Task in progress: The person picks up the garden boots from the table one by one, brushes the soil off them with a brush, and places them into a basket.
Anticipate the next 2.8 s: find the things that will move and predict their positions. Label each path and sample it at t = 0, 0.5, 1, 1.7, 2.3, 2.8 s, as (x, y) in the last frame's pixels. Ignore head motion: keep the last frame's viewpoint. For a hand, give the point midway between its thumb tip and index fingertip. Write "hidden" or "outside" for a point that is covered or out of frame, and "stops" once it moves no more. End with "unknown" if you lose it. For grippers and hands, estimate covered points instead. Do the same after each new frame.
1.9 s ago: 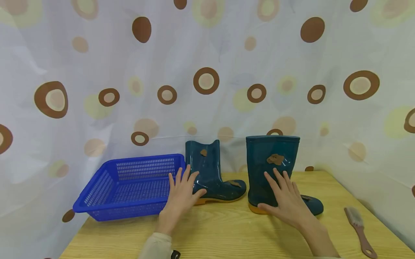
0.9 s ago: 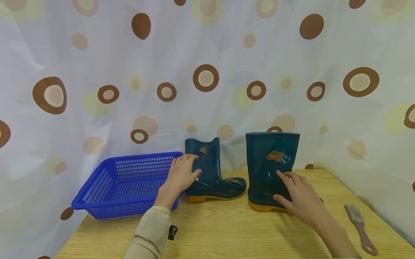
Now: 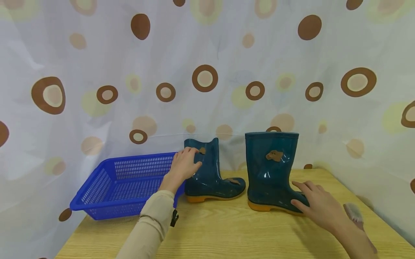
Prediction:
left hand: (206, 156) (201, 153) (199, 152) (195, 151) stops
right hand: (292, 191) (310, 198) (323, 201) (336, 208) (346, 215) (348, 218)

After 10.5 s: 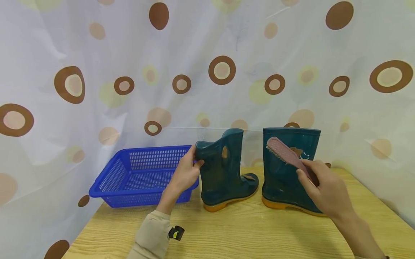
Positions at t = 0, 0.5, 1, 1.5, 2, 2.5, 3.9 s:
pink scrubbing brush: (293, 159) (279, 159) (271, 159) (265, 161) (258, 164) (253, 166) (253, 170)
right hand: (300, 166) (287, 166) (279, 167) (274, 168) (268, 171) (264, 173) (265, 176)

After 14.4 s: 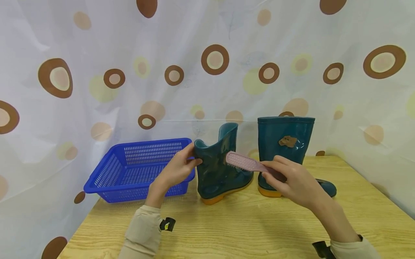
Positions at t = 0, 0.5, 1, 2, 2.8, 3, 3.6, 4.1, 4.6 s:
dark green rubber boot with orange sole: (217, 166) (218, 166) (218, 167) (217, 169) (213, 172) (213, 173) (212, 176) (213, 180) (211, 180)
pink scrubbing brush: (252, 165) (255, 163) (255, 166) (261, 165) (267, 164) (267, 164) (261, 170) (256, 178) (255, 182)
left hand: (208, 153) (209, 154) (209, 155) (205, 147) (200, 148) (199, 149) (197, 154) (196, 154) (191, 157)
right hand: (265, 170) (267, 169) (266, 170) (270, 169) (276, 169) (276, 170) (270, 174) (265, 180) (263, 183)

